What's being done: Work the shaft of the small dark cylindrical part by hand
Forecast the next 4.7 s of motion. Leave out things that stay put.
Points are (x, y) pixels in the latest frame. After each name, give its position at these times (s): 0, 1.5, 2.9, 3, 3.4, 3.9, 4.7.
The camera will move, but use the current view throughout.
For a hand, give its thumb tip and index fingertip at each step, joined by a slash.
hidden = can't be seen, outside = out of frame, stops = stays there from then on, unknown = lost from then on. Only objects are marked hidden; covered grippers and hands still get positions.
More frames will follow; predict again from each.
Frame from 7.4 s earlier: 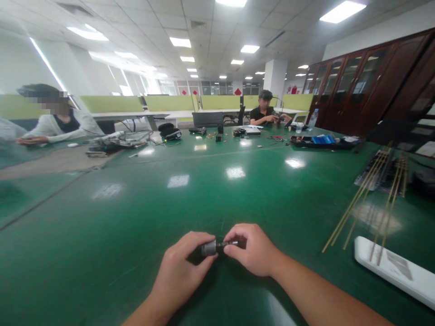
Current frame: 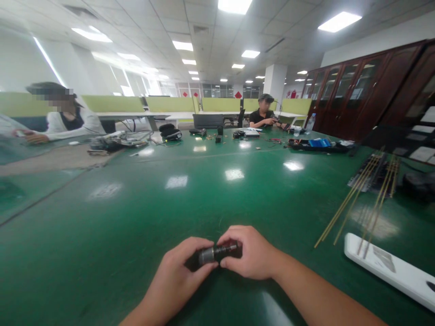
right hand: (223, 265)/(218, 251) (223, 261)/(221, 258) (225, 259)/(223, 258) (225, 259)/(223, 258) (224, 260)/(224, 257) (224, 258)/(224, 255) (227, 253)/(227, 252)

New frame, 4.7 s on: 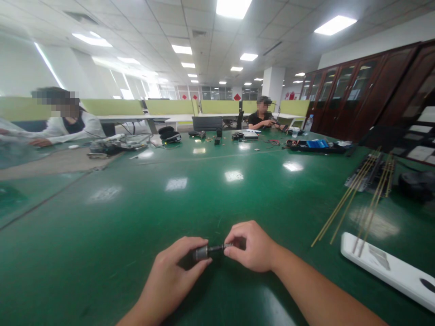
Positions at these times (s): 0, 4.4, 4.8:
small dark cylindrical part with shaft: (205, 253) (170, 259) (212, 245)
left hand: (206, 258)/(207, 245) (178, 273)/(170, 253) (212, 254)/(212, 235)
right hand: (225, 253)/(225, 252) (229, 264)/(220, 249) (233, 251)/(224, 233)

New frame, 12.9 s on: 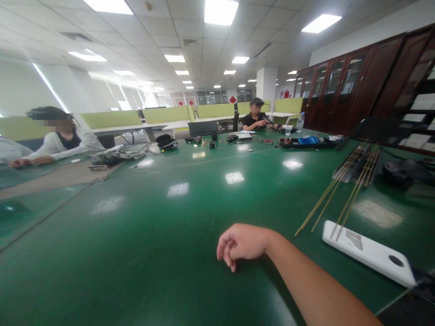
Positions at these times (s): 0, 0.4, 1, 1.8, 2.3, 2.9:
small dark cylindrical part with shaft: hidden (160, 239) (201, 247) (203, 251) stops
right hand: (234, 261)/(221, 262) (233, 253)/(221, 255) (220, 251)/(210, 240) (211, 253)/(211, 251) stops

